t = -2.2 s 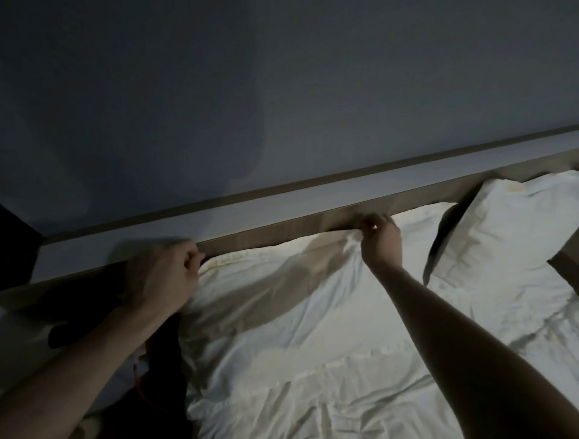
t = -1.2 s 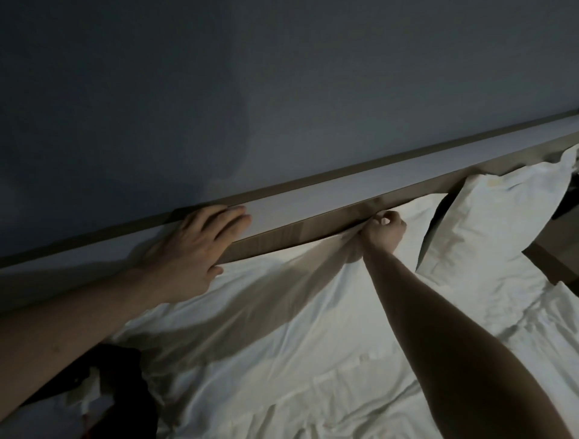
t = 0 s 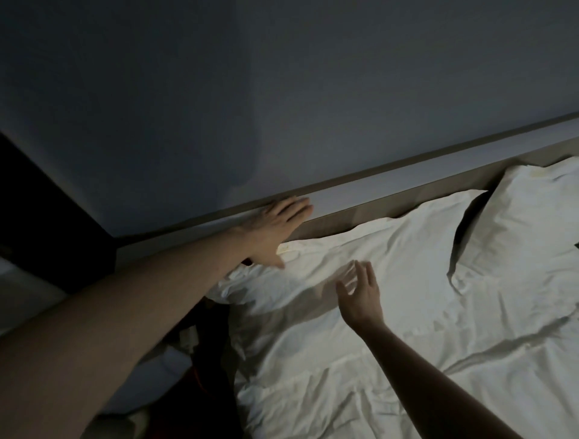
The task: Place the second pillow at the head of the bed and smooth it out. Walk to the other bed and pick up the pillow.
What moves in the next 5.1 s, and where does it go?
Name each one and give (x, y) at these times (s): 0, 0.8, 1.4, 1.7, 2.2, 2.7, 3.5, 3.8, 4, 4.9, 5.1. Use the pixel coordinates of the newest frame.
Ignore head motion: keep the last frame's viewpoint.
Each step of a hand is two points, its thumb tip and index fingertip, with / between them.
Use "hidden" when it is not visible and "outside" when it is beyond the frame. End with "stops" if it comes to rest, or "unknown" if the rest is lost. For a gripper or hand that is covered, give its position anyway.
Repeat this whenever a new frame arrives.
left hand: (282, 260)/(306, 202) (296, 374)/(334, 337) unknown
right hand: (337, 280)/(354, 263) outside/(417, 417) unknown

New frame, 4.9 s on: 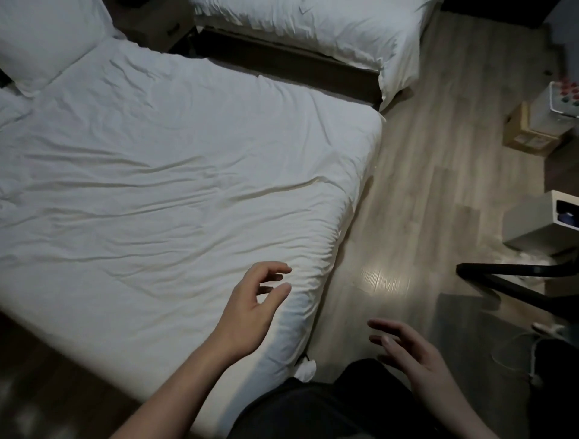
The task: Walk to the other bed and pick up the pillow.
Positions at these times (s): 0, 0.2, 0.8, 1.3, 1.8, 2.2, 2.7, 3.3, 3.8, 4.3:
left hand: (288, 281)/(294, 268) (322, 238)/(325, 229) (402, 105)/(397, 100) (412, 31)/(416, 23) outside outside outside outside outside outside
right hand: (388, 335)/(372, 321) (417, 281)/(395, 274) (474, 91)/(458, 90) (493, 16)/(471, 40) outside outside outside outside outside outside

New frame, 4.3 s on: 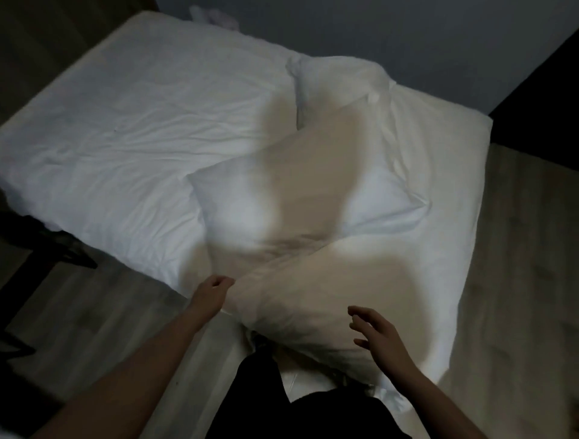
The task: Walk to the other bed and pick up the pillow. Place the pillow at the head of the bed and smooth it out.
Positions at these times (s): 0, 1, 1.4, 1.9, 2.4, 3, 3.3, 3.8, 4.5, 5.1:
white pillow: (306, 188) (292, 191) (312, 218) (322, 231) (349, 251) (323, 302) (316, 305) (322, 308) (289, 317) (286, 288)
left hand: (233, 280)/(235, 283) (229, 248)/(228, 257) (259, 259)/(261, 269) (194, 246)/(201, 260) (259, 332)/(264, 316) (289, 378)/(280, 381) (239, 326)/(211, 344) (250, 317)/(238, 310) (243, 336)/(229, 351) (198, 344)/(170, 339)
right hand: (355, 318)/(347, 311) (313, 253)/(315, 259) (348, 237)/(348, 249) (320, 250)/(322, 274) (315, 298)/(322, 322) (358, 334)/(361, 313) (340, 334)/(345, 313) (316, 318)/(317, 296) (292, 199)/(299, 182) (274, 240)/(294, 260)

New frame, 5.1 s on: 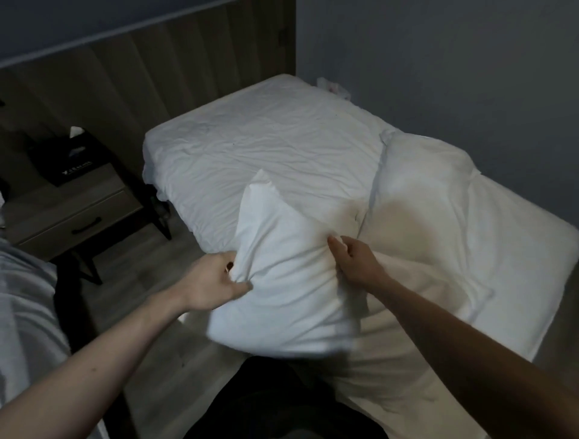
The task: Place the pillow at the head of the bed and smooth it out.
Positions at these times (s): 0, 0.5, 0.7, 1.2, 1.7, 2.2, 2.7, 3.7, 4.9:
white pillow: (321, 290) (292, 303) (248, 295) (176, 216) (151, 127) (123, 104) (109, 97) (139, 126) (150, 90)
left hand: (251, 280)/(236, 267) (234, 276)/(236, 260) (201, 270)/(200, 267) (104, 190)/(107, 177) (65, 126)/(56, 123) (56, 110)/(49, 112) (48, 101)/(48, 107) (98, 113)/(98, 117) (73, 60)/(77, 72)
right hand: (328, 238)/(338, 260) (253, 269)/(279, 278) (233, 271)/(254, 262) (182, 190)/(212, 194) (148, 125)/(160, 119) (121, 103)/(128, 98) (105, 88)/(122, 85) (137, 110)/(140, 114) (163, 35)/(171, 45)

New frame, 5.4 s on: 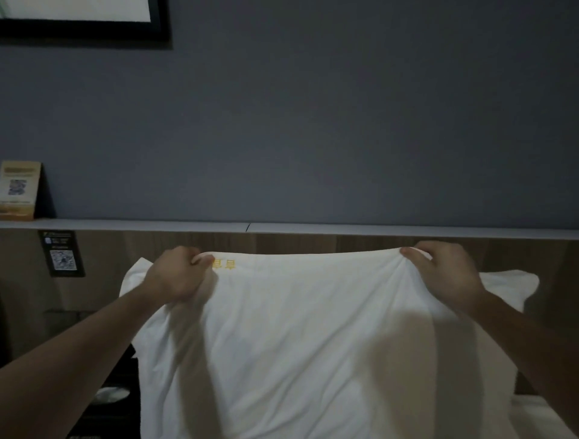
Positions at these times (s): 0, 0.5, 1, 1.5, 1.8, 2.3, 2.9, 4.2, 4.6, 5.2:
white pillow: (321, 358) (334, 353) (331, 362) (330, 361) (325, 361) (334, 362) (328, 365) (340, 359) stops
left hand: (212, 254)/(198, 277) (244, 242)/(230, 257) (226, 257)/(222, 257) (197, 248)/(199, 247) (196, 250)/(191, 251) (197, 309)/(184, 319) (169, 290)/(156, 297) outside/(245, 404) outside outside
right hand: (406, 247)/(413, 264) (422, 248)/(423, 259) (436, 278)/(440, 269) (462, 259)/(455, 258) (456, 265)/(455, 263) (457, 327)/(477, 334) (451, 320)/(464, 330) outside/(374, 410) outside outside

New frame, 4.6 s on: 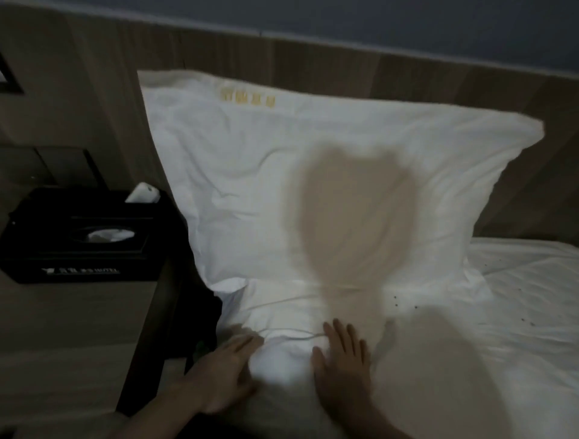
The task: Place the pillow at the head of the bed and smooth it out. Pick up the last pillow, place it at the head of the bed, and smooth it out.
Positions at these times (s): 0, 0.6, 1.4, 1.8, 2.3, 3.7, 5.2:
left hand: (261, 374)/(262, 327) (244, 365)/(253, 333) unknown
right hand: (313, 355)/(317, 332) (309, 336)/(321, 323) unknown

